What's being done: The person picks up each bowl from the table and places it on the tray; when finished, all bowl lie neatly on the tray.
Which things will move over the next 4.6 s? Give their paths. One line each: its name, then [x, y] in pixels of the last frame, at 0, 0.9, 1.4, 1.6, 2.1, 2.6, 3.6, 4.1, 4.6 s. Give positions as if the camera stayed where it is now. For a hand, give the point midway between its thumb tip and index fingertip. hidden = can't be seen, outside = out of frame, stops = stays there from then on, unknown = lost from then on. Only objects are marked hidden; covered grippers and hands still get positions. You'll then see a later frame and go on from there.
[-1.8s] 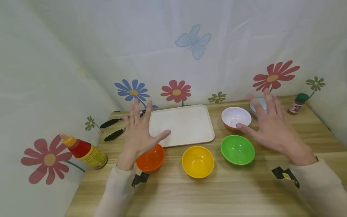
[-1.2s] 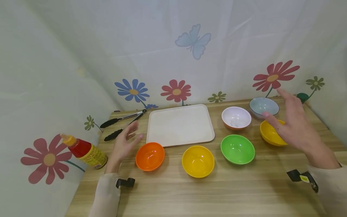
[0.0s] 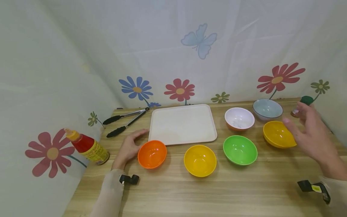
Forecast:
yellow bowl: [280, 134] [280, 134] [280, 134] [281, 135] [279, 126] [264, 113] [215, 92] [193, 90] [176, 91]
right hand: [284, 110] [284, 121] [277, 129] [276, 131] [273, 122] [259, 113] [213, 92] [191, 90] [175, 91]

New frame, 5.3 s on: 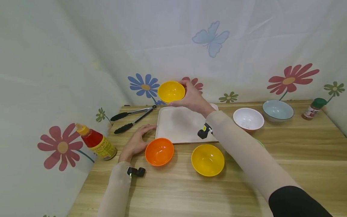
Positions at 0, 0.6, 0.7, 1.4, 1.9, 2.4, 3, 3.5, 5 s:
yellow bowl: [171, 93] [168, 100] [168, 100] [168, 103] [169, 106] stops
right hand: [170, 93] [167, 100] [167, 101] [168, 103] [168, 106] [168, 106] [177, 101] [194, 83] [273, 120]

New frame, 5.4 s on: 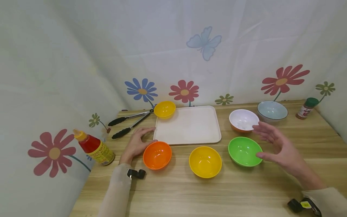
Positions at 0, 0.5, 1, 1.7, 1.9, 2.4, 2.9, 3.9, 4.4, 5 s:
green bowl: [245, 152] [245, 152] [246, 152] [247, 146] [246, 141] [246, 122] [232, 110] [198, 98] [190, 98] [189, 106]
right hand: [252, 137] [243, 147] [242, 150] [243, 145] [243, 140] [243, 122] [230, 109] [197, 98] [190, 99] [188, 107]

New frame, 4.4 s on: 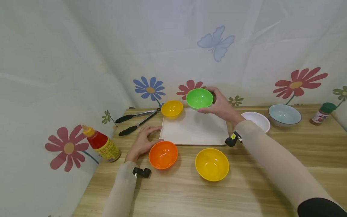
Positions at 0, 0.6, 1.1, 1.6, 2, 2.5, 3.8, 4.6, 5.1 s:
green bowl: [200, 99] [197, 107] [195, 109] stops
right hand: [198, 100] [196, 107] [194, 109] [196, 105] [200, 96] [213, 90] [215, 148] [210, 160] [210, 161]

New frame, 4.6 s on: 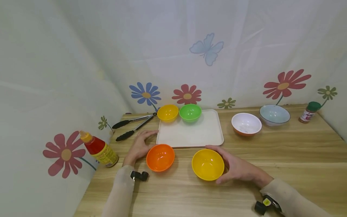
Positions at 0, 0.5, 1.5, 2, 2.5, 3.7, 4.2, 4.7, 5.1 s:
yellow bowl: [208, 165] [208, 165] [209, 160] [218, 140] [222, 116] [215, 108] [212, 111] stops
right hand: [206, 160] [206, 161] [207, 157] [216, 139] [219, 116] [212, 109] [210, 112] [212, 108] [221, 101]

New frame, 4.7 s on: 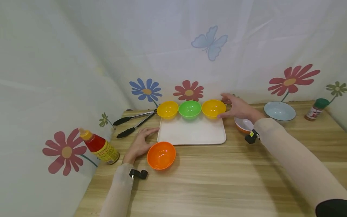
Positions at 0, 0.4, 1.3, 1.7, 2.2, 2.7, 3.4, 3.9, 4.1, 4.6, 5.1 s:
white bowl with red exterior: [243, 125] [243, 125] [243, 125] [243, 125] [257, 124] [257, 124] [257, 122] [252, 115] [248, 116] [235, 120] [214, 117]
right hand: [214, 105] [224, 98] [255, 101] [253, 109] [246, 118] [245, 121] [246, 118] [237, 113] [233, 113] [224, 114] [208, 114]

